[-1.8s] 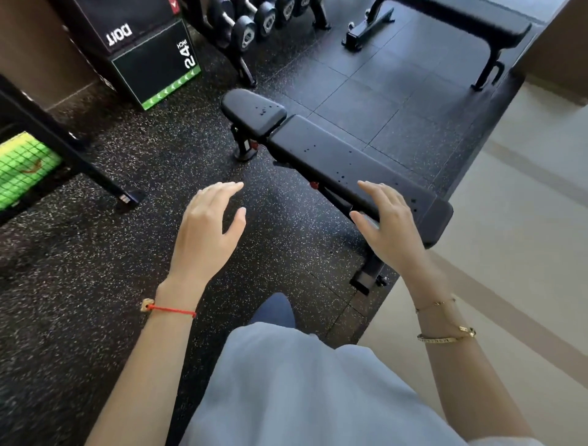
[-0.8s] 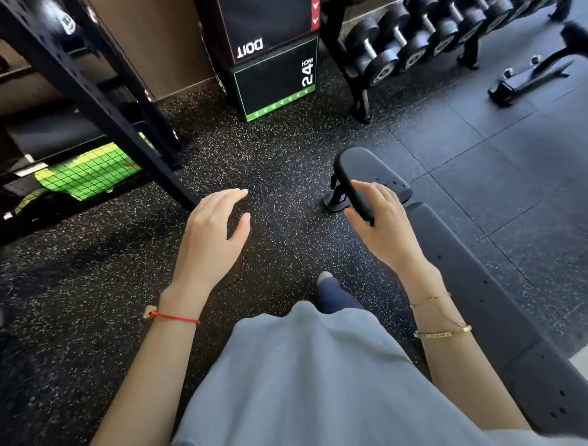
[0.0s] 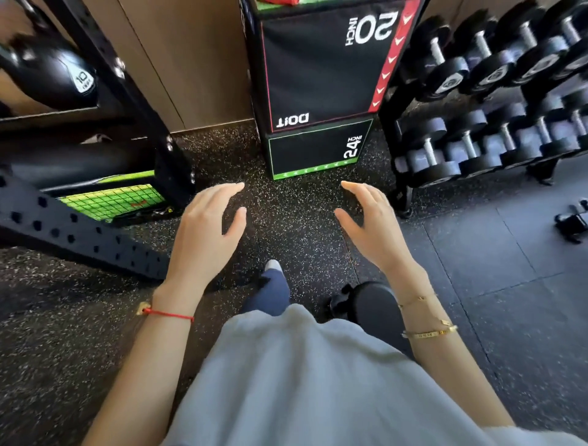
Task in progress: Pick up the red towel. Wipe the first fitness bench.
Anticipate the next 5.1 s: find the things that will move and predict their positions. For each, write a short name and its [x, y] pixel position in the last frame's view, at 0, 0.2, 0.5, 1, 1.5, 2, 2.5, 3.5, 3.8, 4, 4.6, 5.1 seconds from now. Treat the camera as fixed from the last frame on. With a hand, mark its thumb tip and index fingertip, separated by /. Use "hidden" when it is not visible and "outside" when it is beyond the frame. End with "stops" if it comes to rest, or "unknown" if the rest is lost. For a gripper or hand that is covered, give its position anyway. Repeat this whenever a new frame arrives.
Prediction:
red towel: [281, 2] [281, 2] [281, 2] [281, 2] [281, 2] outside outside outside [321, 7] [322, 36] [303, 167] [301, 286]
left hand: [238, 209]/[240, 185] [244, 149]/[245, 130] [241, 50]/[243, 33] outside outside outside outside outside outside [291, 2]/outside [305, 97]/[320, 98] [309, 197]/[327, 202]
right hand: [339, 209]/[344, 184] [326, 155]/[332, 136] [316, 68]/[320, 52] [316, 1]/outside outside outside outside outside outside [324, 16]/[334, 19] [299, 154]/[309, 163] [299, 283]/[309, 300]

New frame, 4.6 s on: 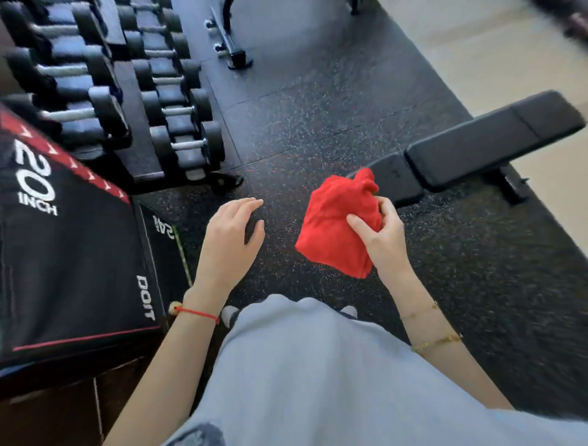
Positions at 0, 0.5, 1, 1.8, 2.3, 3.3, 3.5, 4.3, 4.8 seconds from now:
red towel: [338, 223] [467, 210] [470, 152] [454, 166] [407, 180] [400, 169] [397, 176] [384, 169] [388, 167]
left hand: [257, 223]/[258, 204] [391, 207]/[390, 190] [412, 160]/[410, 150] [409, 171]/[403, 164] [376, 191]/[373, 184] [367, 195]/[364, 190] [369, 195]/[364, 190] [365, 195]/[357, 188] [364, 195]/[357, 188]
right hand: [349, 219]/[361, 207] [482, 204]/[491, 195] [481, 145]/[487, 137] [457, 161]/[460, 153] [408, 179]/[409, 171] [390, 179]/[387, 164] [390, 190]/[383, 177] [374, 178]/[368, 167] [377, 175]/[371, 163]

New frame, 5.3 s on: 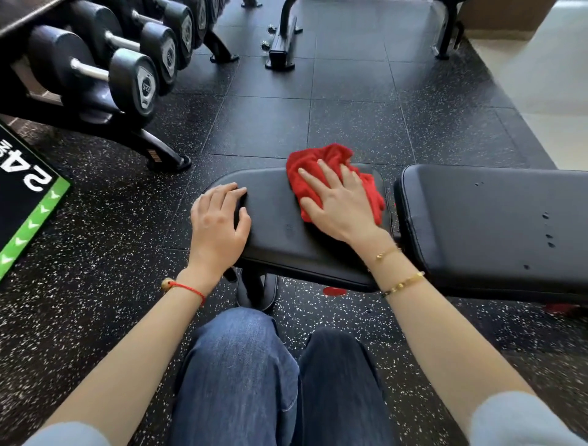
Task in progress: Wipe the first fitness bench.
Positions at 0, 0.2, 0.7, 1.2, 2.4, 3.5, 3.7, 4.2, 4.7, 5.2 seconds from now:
red towel: [334, 185] [322, 217] [314, 204] [322, 184] [252, 193] [331, 186] [335, 224] [311, 206] [324, 190] [318, 177]
left hand: [242, 211]/[241, 193] [241, 211]/[241, 192] [241, 210]/[241, 193] [241, 209]/[241, 193] [212, 216]/[209, 196] [255, 206]/[257, 195] [254, 206]/[258, 193] [255, 210]/[256, 194] [254, 212]/[256, 194] [222, 219]/[222, 198]
right hand: [304, 199]/[302, 170] [300, 242]/[291, 207] [292, 224]/[284, 194] [297, 195]/[292, 170] [232, 213]/[220, 187] [306, 199]/[301, 172] [321, 246]/[308, 215] [289, 229]/[278, 198] [300, 206]/[293, 178] [295, 185]/[289, 161]

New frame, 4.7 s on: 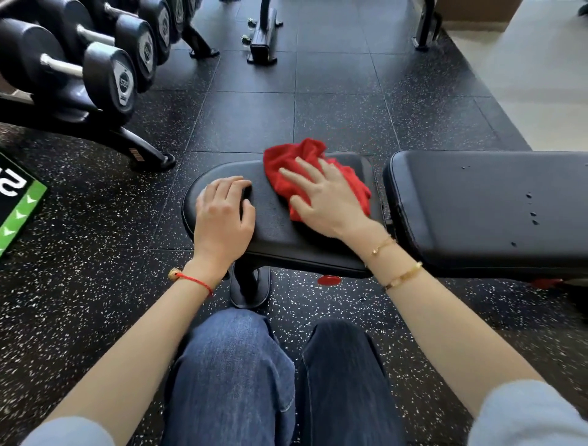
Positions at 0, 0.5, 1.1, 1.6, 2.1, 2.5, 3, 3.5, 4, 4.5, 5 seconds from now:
red towel: [315, 179] [308, 167] [330, 171] [338, 200] [329, 206] [345, 173] [357, 163] [349, 186] [339, 190] [333, 173] [339, 165]
left hand: [245, 203]/[246, 186] [213, 213]/[212, 191] [226, 209]/[226, 187] [253, 195]/[254, 178] [255, 195]/[258, 183] [257, 199]/[259, 189] [259, 201]/[261, 189] [257, 201]/[260, 188] stops
right hand: [292, 196]/[283, 168] [285, 175]/[278, 152] [308, 181]/[302, 156] [326, 218]/[317, 189] [311, 230]/[298, 200] [320, 184]/[319, 157] [338, 174]/[348, 148] [334, 202]/[334, 172] [321, 203]/[317, 175] [317, 183]/[313, 157] [324, 175]/[320, 150]

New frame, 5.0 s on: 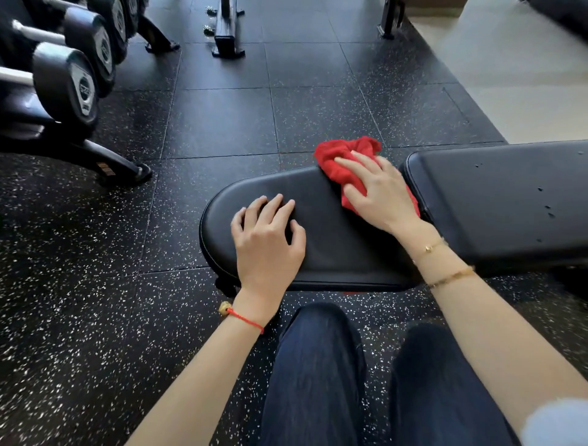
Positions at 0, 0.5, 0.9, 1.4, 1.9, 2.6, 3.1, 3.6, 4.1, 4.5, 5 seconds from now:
red towel: [362, 176] [373, 211] [486, 210] [477, 192] [483, 172] [474, 197] [472, 187] [482, 171] [511, 178] [502, 216] [487, 195]
left hand: [289, 222]/[288, 205] [289, 223]/[288, 206] [387, 213]/[380, 191] [418, 219]/[407, 200] [426, 224]/[407, 204] [414, 225]/[399, 204] [411, 225]/[400, 205] stops
right hand: [348, 187]/[339, 160] [366, 230]/[351, 204] [469, 223]/[459, 195] [457, 211]/[445, 181] [461, 188]/[451, 159] [460, 222]/[439, 194] [455, 206]/[438, 179] [462, 187]/[451, 157] [491, 195]/[479, 165] [495, 246]/[467, 214] [472, 218]/[454, 188]

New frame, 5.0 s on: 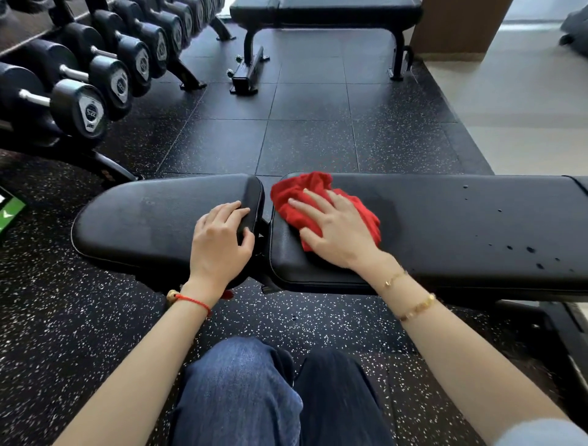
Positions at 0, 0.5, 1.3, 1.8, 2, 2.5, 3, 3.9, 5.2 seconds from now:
red towel: [322, 211] [330, 188] [338, 226] [318, 233] [368, 220] [325, 217] [309, 208] [415, 226] [413, 208]
left hand: [244, 231]/[244, 213] [244, 231]/[243, 213] [244, 231]/[245, 213] [243, 232]/[244, 214] [243, 233]/[243, 213] [244, 235]/[238, 213] [241, 234]/[239, 214] [307, 233]/[307, 217] [312, 237]/[314, 221]
right hand: [302, 230]/[293, 201] [306, 201]/[302, 176] [321, 247]/[310, 215] [295, 256]/[287, 223] [347, 234]/[342, 204] [309, 238]/[294, 211] [289, 229]/[277, 204] [391, 236]/[386, 207] [387, 214]/[386, 188]

